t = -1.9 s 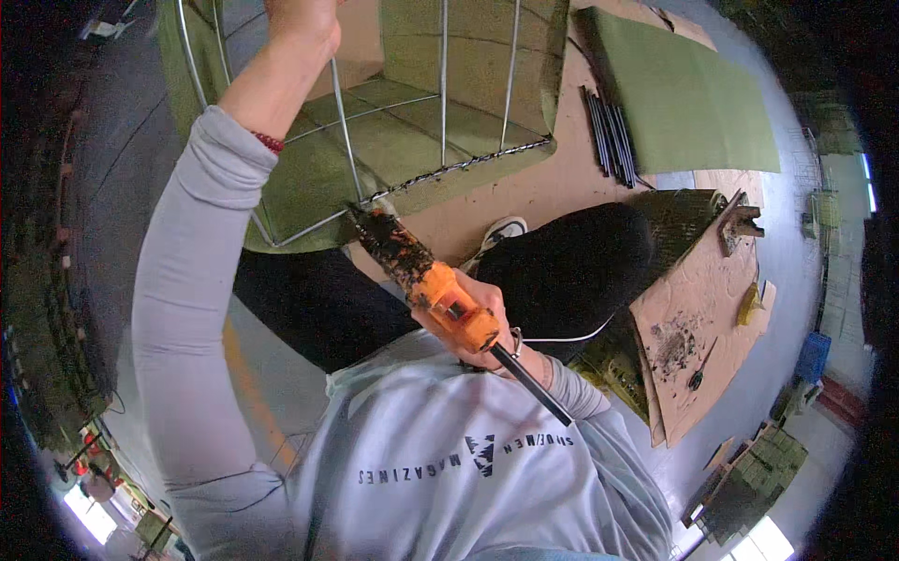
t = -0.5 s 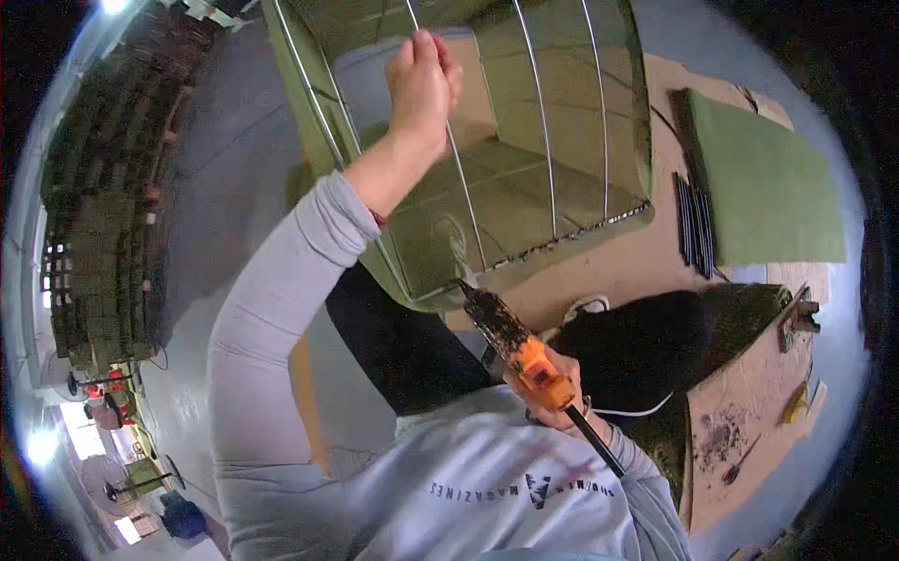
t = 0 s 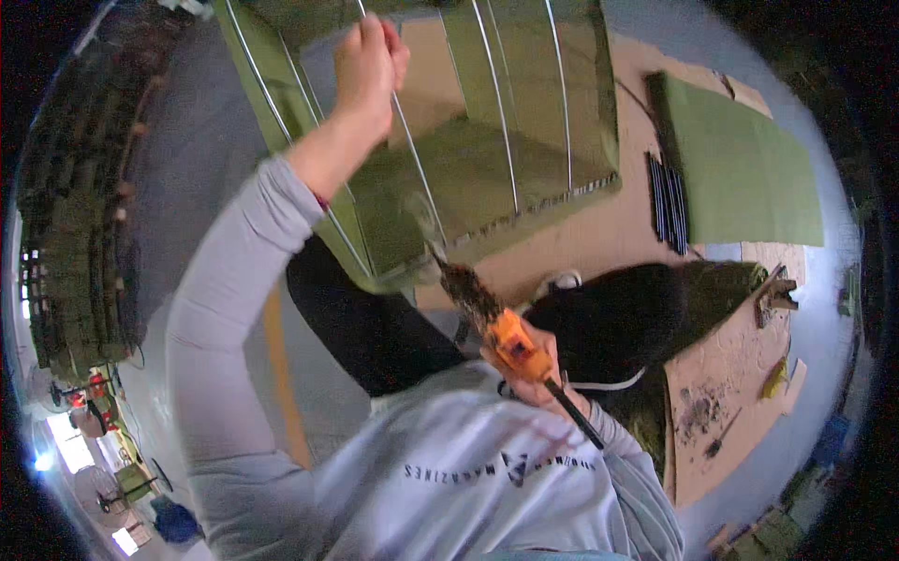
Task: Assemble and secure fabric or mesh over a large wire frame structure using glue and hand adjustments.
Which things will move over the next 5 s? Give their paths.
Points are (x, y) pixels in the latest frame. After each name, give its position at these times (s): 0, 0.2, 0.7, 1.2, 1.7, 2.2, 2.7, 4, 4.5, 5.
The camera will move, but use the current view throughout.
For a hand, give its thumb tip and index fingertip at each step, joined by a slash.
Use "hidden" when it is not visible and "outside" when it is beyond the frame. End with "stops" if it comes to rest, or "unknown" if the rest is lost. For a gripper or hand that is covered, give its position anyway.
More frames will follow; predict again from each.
orange hot glue gun: (503, 334) (511, 329) (523, 328) (536, 322) (538, 324) (503, 344) (486, 357) (466, 349) (455, 333) (450, 330)
wire frame cage covered in green mesh: (435, 126) (447, 143) (452, 153) (453, 152) (450, 154) (453, 159) (451, 165) (441, 173) stops
left hand: (375, 16)/(395, 36) (370, 14)/(393, 37) (382, 12)/(407, 36) (385, 13)/(408, 37) (373, 17)/(398, 39) (372, 23)/(399, 46) (366, 28)/(395, 50) (371, 44)/(393, 70) (384, 44)/(403, 70) (381, 48)/(402, 75)
right hand: (497, 344)/(497, 326) (489, 354)/(496, 330) (499, 352)/(506, 329) (509, 347)/(517, 325) (508, 351)/(516, 330) (483, 368)/(490, 349) (475, 383)/(480, 356) (461, 373)/(470, 354) (439, 356)/(450, 333) (434, 354)/(446, 330)

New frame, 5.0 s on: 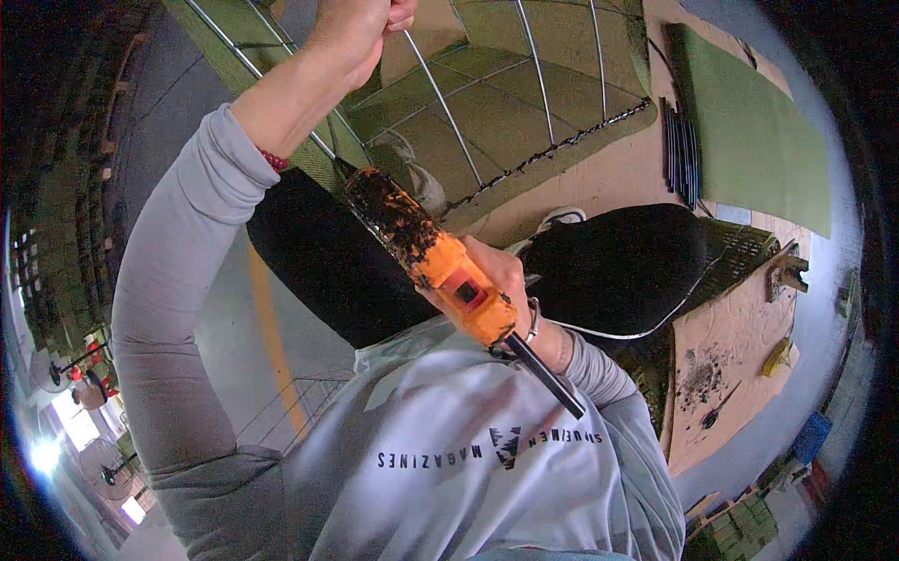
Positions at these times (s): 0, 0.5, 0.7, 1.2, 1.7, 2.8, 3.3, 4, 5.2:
orange hot glue gun: (444, 264) (454, 276) (447, 266) (453, 272) (459, 284) (454, 290) (457, 287) (461, 301) (459, 291)
wire frame cage covered in green mesh: (435, 81) (434, 82) (434, 82) (433, 87) (433, 90) (422, 90) (424, 99) (419, 98) (417, 107)
right hand: (425, 292)/(439, 264) (433, 301)/(441, 268) (430, 295)/(437, 261) (435, 299)/(442, 266) (441, 309)/(447, 276) (442, 313)/(447, 279) (449, 315)/(458, 288) (452, 326)/(462, 298) (449, 318)/(467, 298)

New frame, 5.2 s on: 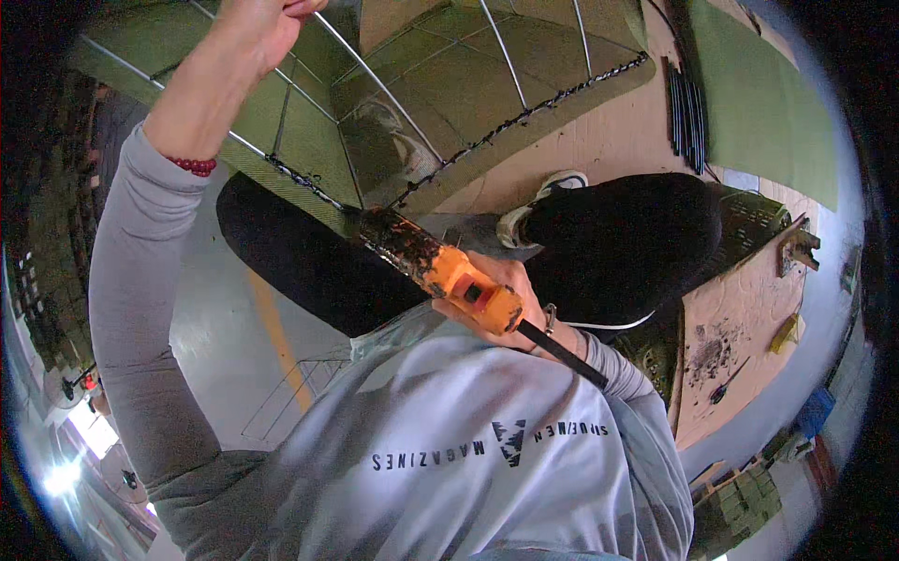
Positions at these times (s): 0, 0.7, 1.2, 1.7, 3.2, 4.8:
orange hot glue gun: (448, 275) (462, 294) (475, 303) (481, 294) (455, 286) (749, 337)
wire frame cage covered in green mesh: (386, 77) (388, 85) (388, 86) (387, 87) (377, 88) outside
right hand: (439, 305)/(458, 282) (473, 322)/(478, 296) (485, 326)/(490, 299) (484, 323)/(497, 299) (460, 317)/(472, 289) (750, 340)/(745, 320)

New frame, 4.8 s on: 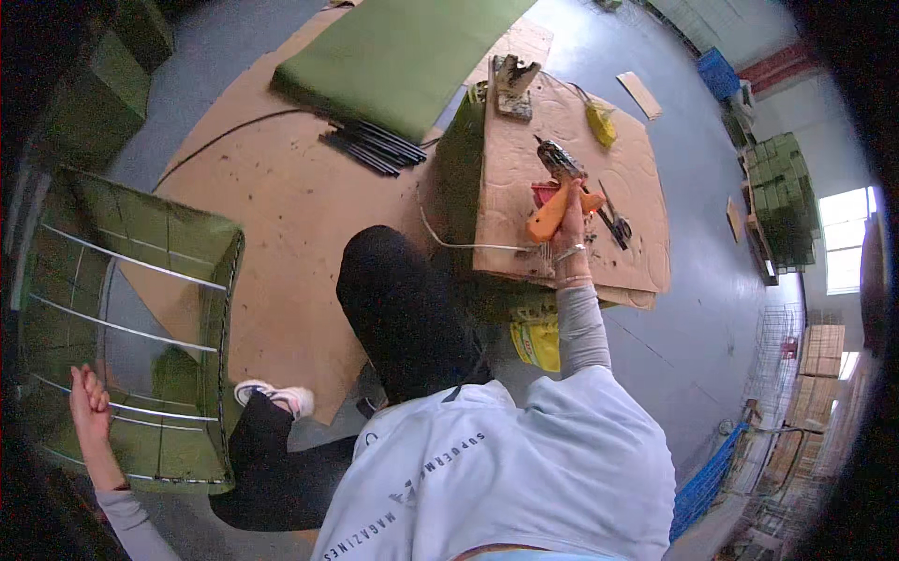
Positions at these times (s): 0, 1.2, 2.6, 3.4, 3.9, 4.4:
orange hot glue gun: (566, 189) (534, 128) stops
wire frame cage covered in green mesh: (129, 330) (129, 343) (179, 264) (178, 253) stops
left hand: (72, 364)/(83, 362) (71, 361)/(88, 362) (74, 251)/(91, 255) (325, 377)/(324, 372) (339, 372)/(329, 368) (283, 323)/(292, 323)
right hand: (578, 181)/(561, 177) (207, 142)/(206, 147) (211, 136)/(226, 132) (564, 319)/(563, 318) (568, 328)/(568, 331) (554, 330)/(547, 341)

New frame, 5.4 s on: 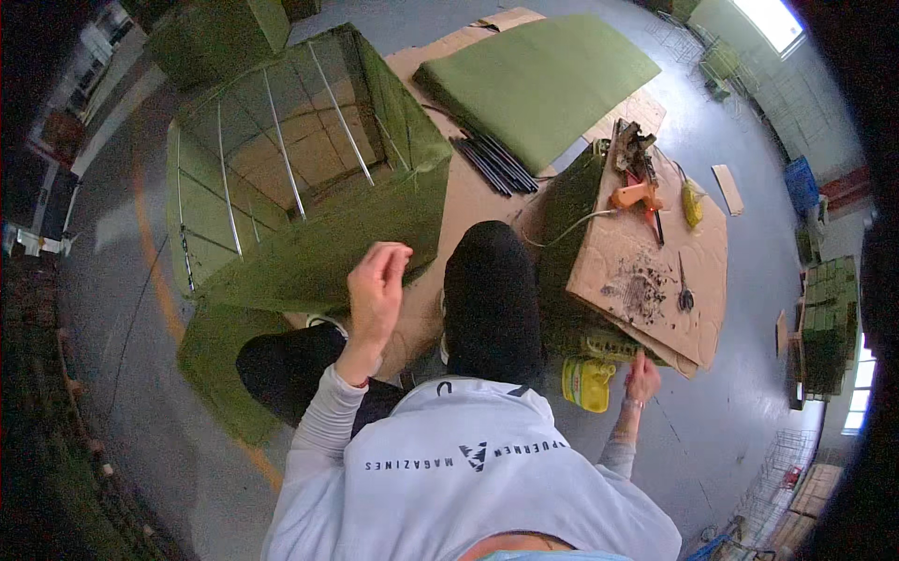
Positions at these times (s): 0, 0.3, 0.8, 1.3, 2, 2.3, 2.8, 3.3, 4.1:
left hand: (406, 252)/(410, 252) (485, 320)/(481, 255) (466, 328)/(431, 244) (335, 260)/(338, 237) (320, 222)/(317, 205) (319, 211)/(316, 193) (378, 204)/(376, 181) (384, 191)/(383, 182) (424, 177)/(414, 178)
right hand: (634, 353)/(626, 359) (461, 298)/(447, 271) (479, 243)/(383, 199) (375, 251)/(348, 230) (347, 210)/(343, 206) (346, 202)/(341, 196) (460, 171)/(447, 156) (458, 167)/(449, 162) (455, 172)/(444, 166)

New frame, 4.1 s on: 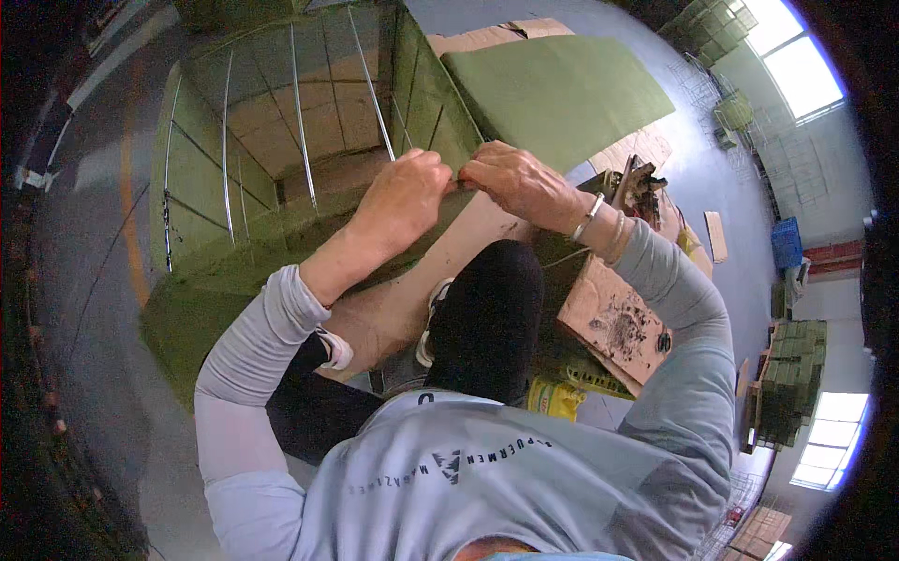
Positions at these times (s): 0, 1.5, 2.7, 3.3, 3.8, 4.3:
left hand: (444, 185)/(432, 183) (456, 184)/(448, 183) (450, 182)/(441, 178) (349, 212)/(341, 204) (366, 198)/(358, 188) (356, 202)/(351, 194)
right hand: (479, 187)/(469, 179) (466, 117)/(494, 124) (480, 159)/(496, 166) (455, 185)/(454, 175) (426, 184)/(423, 166) (382, 199)/(382, 190)

